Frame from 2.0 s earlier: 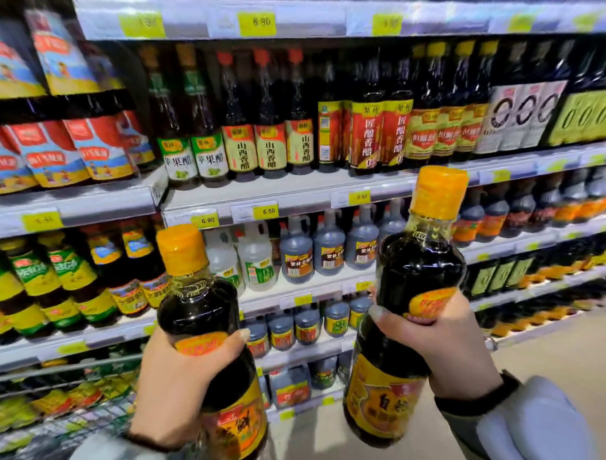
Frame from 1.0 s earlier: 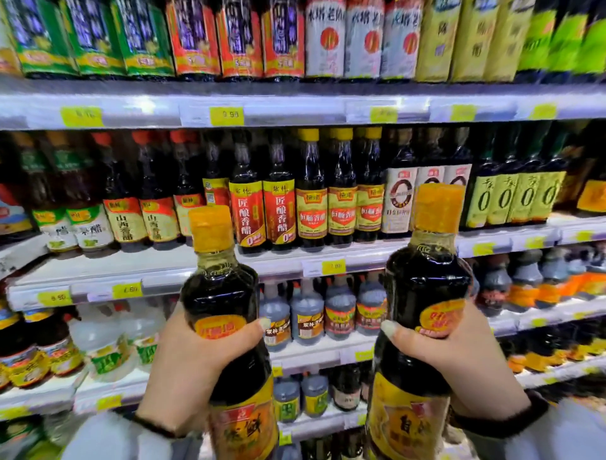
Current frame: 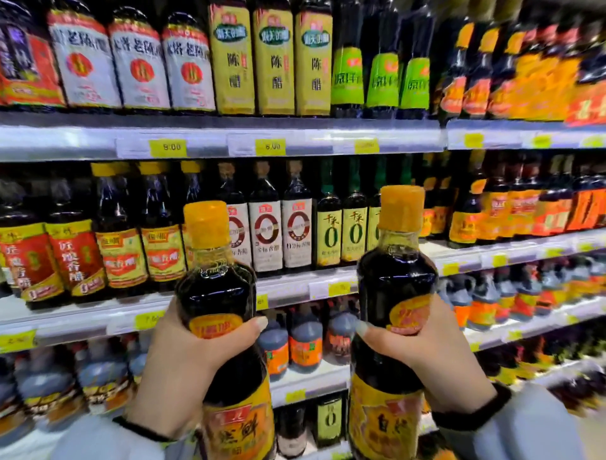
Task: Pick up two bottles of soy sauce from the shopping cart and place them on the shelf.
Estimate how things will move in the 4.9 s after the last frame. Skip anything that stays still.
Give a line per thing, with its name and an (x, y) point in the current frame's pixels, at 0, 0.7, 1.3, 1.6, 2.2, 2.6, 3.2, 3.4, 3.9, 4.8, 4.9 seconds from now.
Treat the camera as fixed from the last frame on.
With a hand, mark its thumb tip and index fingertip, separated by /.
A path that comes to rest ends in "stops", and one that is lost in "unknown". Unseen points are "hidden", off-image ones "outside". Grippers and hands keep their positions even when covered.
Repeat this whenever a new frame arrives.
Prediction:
yellow-capped soy sauce bottle: (227, 349) (370, 261) (473, 236) (467, 228) (438, 227) (405, 235) (393, 236) (394, 237) (402, 234) (407, 234) (407, 234)
yellow-capped soy sauce bottle: (393, 337) (472, 277) (521, 239) (508, 231) (482, 218) (464, 211) (449, 203) stops
left hand: (275, 337)/(235, 288) (405, 255)/(377, 231) (498, 227)/(458, 215) (487, 220)/(454, 213) (451, 217)/(432, 206) (415, 225)/(398, 215) (402, 227)/(386, 219) (405, 228)/(388, 221) (412, 226)/(394, 219) (419, 227)/(401, 217) (421, 227)/(402, 217)
right hand: (353, 342)/(363, 286) (452, 274)/(447, 245) (513, 237)/(499, 221) (498, 229)/(494, 217) (466, 206)/(465, 200) (447, 195)/(443, 191) (437, 188)/(440, 176) (435, 193)/(439, 182) (435, 195)/(455, 165) stops

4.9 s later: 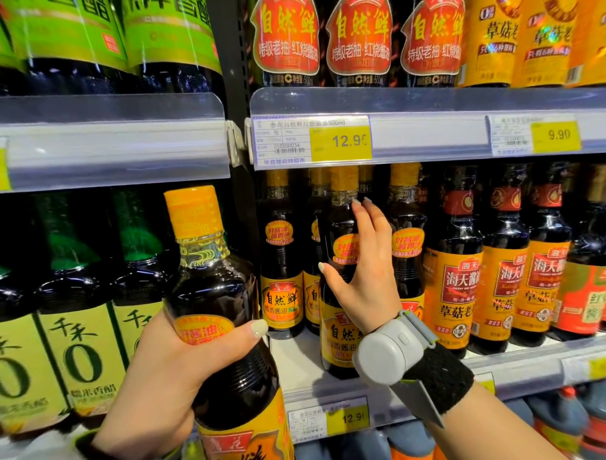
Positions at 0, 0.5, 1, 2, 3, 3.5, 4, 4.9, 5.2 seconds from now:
yellow-capped soy sauce bottle: (225, 353) (259, 346) (291, 326) (285, 278) (290, 284) (289, 282) (291, 282) (294, 283) (297, 282)
left hand: (255, 339)/(242, 303) (293, 355)/(281, 297) (328, 301)/(303, 272) (333, 250)/(295, 216) (327, 255)/(267, 216) (321, 322)/(284, 257) (323, 322)/(278, 256) (314, 317)/(263, 261) (303, 335)/(282, 290)
right hand: (322, 258)/(350, 198) (338, 251)/(360, 198) (367, 246)/(362, 207) (379, 235)/(383, 192) (349, 237)/(349, 190) (320, 245)/(350, 177) (323, 245)/(350, 181) (360, 255)/(378, 209) (382, 303)/(394, 267)

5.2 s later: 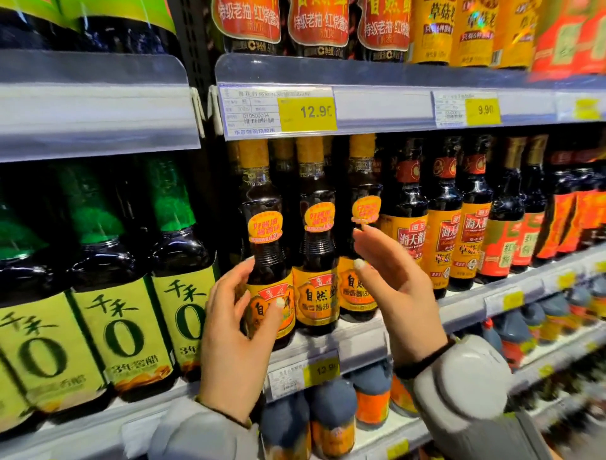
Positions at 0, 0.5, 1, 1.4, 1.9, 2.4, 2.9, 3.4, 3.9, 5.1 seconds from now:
left hand: (280, 300)/(259, 258) outside/(238, 421) outside unknown
right hand: (350, 263)/(360, 229) (381, 413)/(386, 379) outside unknown

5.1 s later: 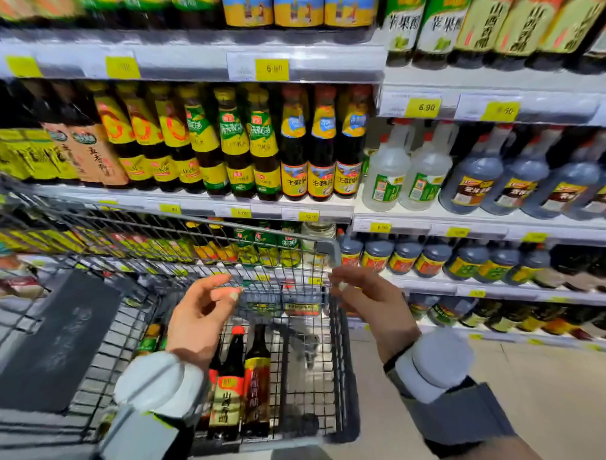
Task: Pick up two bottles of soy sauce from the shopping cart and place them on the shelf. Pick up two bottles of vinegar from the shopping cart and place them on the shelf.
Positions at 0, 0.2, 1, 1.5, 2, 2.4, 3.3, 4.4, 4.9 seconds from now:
red-capped vinegar bottle with cream and red label: (229, 387) (229, 387) (229, 387) (229, 387) (229, 387) (229, 387) (234, 374) (263, 354) (263, 359)
black-capped vinegar bottle with red and yellow label: (257, 382) (257, 382) (257, 382) (257, 382) (257, 382) (260, 378) (307, 368) (308, 361) (309, 360)
left hand: (235, 290)/(233, 278) (213, 291)/(213, 280) (215, 340)/(216, 329) (228, 369)/(225, 351) (232, 397)/(222, 357) (236, 400)/(221, 355) (253, 380)/(226, 345) (274, 361)/(244, 338) (279, 380)/(250, 369)
right hand: (336, 283)/(333, 274) (302, 286)/(298, 277) (268, 319)/(263, 308) (260, 355)/(265, 353) (244, 387)/(273, 366) (242, 396)/(275, 372) (294, 385)/(322, 361) (295, 379)/(324, 358) (294, 376)/(324, 358)

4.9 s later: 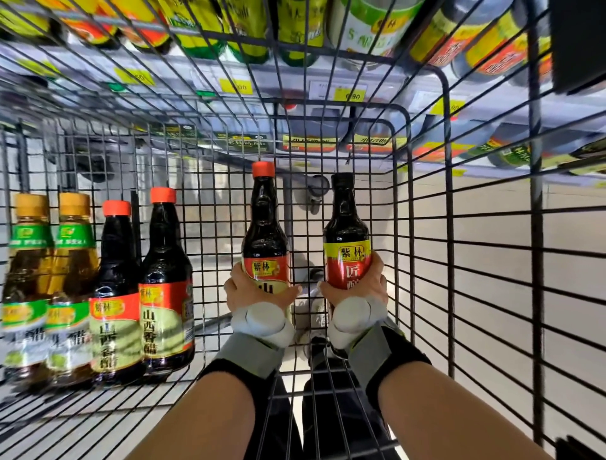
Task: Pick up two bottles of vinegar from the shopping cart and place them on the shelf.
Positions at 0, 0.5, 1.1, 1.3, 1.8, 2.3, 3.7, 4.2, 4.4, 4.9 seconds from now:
red-capped vinegar bottle with cream and red label: (265, 258) (262, 272) (176, 261) (72, 223) hidden hidden hidden hidden hidden hidden
black-capped vinegar bottle with red and yellow label: (347, 260) (345, 275) (359, 296) (484, 333) hidden hidden hidden hidden hidden hidden
left hand: (296, 289)/(242, 266) (287, 301)/(249, 282) (243, 336)/(178, 274) (177, 370)/(73, 254) unknown
right hand: (322, 285)/(368, 250) (319, 298)/(358, 267) (300, 339)/(372, 260) (354, 430)/(491, 238) unknown

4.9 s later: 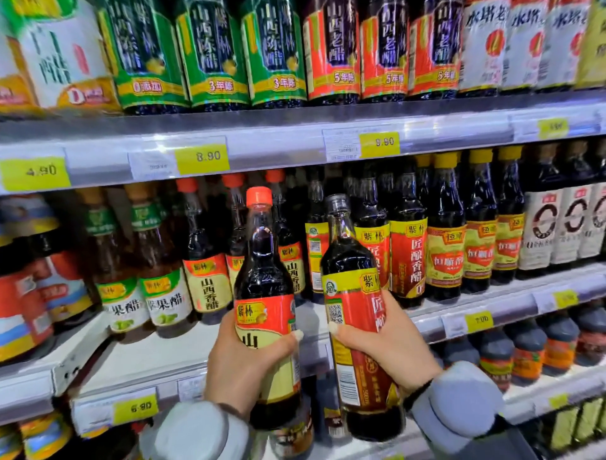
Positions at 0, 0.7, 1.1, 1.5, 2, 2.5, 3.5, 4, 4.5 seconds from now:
red-capped vinegar bottle with cream and red label: (266, 311) (255, 256) (236, 255) (231, 266) stops
black-capped vinegar bottle with red and yellow label: (356, 318) (329, 254) (323, 248) (318, 254) (315, 254) (312, 250) (313, 256) (326, 254) (334, 245)
left hand: (308, 339)/(269, 309) (292, 273)/(248, 248) (281, 272)/(230, 246) (274, 285)/(220, 260) (268, 294)/(218, 267) (281, 276)/(240, 246) (338, 291)/(303, 254) (348, 290)/(312, 249) (340, 271)/(307, 237)
right hand: (326, 336)/(341, 298) (300, 264)/(322, 230) (293, 264)/(329, 221) (289, 276)/(323, 233) (288, 277)/(322, 234) (305, 261)/(330, 226) (363, 230)/(374, 198) (365, 230)/(375, 200) (369, 227)/(373, 197)

